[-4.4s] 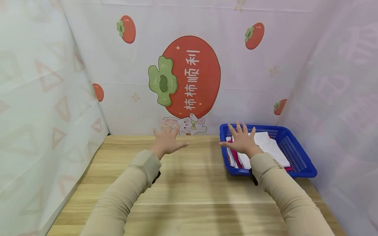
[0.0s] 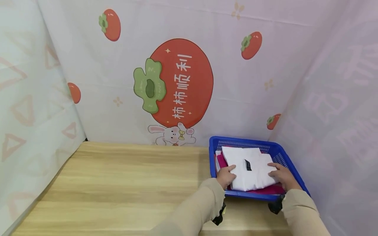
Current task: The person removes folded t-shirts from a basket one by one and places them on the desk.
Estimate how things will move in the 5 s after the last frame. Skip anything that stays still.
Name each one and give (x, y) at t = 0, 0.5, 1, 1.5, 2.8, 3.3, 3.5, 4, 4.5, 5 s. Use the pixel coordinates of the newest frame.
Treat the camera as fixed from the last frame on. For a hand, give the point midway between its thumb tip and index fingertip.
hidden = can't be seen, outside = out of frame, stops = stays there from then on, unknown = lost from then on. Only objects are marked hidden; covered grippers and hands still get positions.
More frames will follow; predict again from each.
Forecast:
folded white t-shirt with black label: (248, 168) (246, 162) (233, 163) (210, 168) (168, 169) stops
left hand: (237, 172) (231, 165) (217, 165) (193, 168) (152, 168) (151, 169) (149, 171) (150, 173) (147, 172) (148, 165)
right hand: (271, 171) (269, 166) (255, 166) (231, 172) (187, 171) (188, 172) (188, 174) (190, 178) (190, 175) (188, 166)

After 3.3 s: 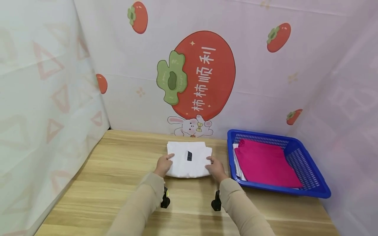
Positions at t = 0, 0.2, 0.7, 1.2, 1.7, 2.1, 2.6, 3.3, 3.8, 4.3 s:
left hand: (172, 159) (171, 161) (170, 163) (168, 162) (170, 155) (182, 155) (201, 156) (230, 164) (247, 169) (254, 173)
right hand: (207, 164) (207, 166) (209, 169) (209, 167) (208, 158) (216, 157) (235, 156) (273, 164) (286, 169) (286, 174)

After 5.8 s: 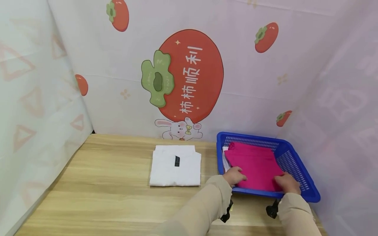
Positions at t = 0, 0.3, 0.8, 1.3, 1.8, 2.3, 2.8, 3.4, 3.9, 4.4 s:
left hand: (246, 177) (246, 175) (246, 174) (246, 171) (247, 170) (248, 171) (245, 165) (243, 160) (245, 162) (239, 159)
right hand: (282, 177) (281, 177) (278, 173) (275, 173) (275, 172) (275, 172) (278, 167) (277, 161) (280, 163) (277, 162)

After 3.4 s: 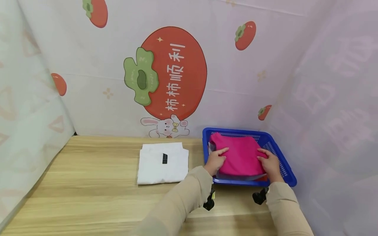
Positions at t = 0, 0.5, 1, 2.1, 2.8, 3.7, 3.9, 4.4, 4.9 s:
folded magenta t-shirt: (239, 155) (240, 158) (236, 154) (192, 166) (160, 167) (119, 163) (114, 165) (103, 167) (105, 165)
left hand: (228, 153) (230, 155) (224, 153) (175, 164) (142, 166) (98, 160) (93, 161) (82, 164) (81, 163)
right hand: (259, 153) (262, 155) (259, 154) (217, 162) (185, 164) (144, 162) (138, 164) (127, 169) (128, 170)

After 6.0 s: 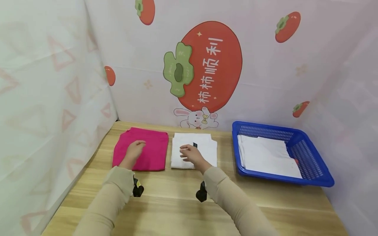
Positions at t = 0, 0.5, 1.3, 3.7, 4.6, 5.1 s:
left hand: (144, 143) (179, 140) (233, 150) (256, 164) (259, 161) (256, 159)
right hand: (180, 150) (208, 148) (262, 147) unknown

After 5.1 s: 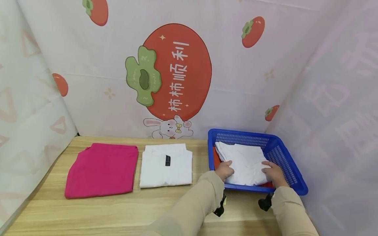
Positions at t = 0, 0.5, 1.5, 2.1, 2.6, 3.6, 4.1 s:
plain folded white t-shirt: (243, 164) (246, 160) (218, 168) (177, 187) (142, 204) outside outside
left hand: (233, 167) (231, 161) (198, 169) (154, 189) (114, 209) outside outside
right hand: (265, 168) (269, 158) (243, 170) (203, 191) (168, 207) outside outside

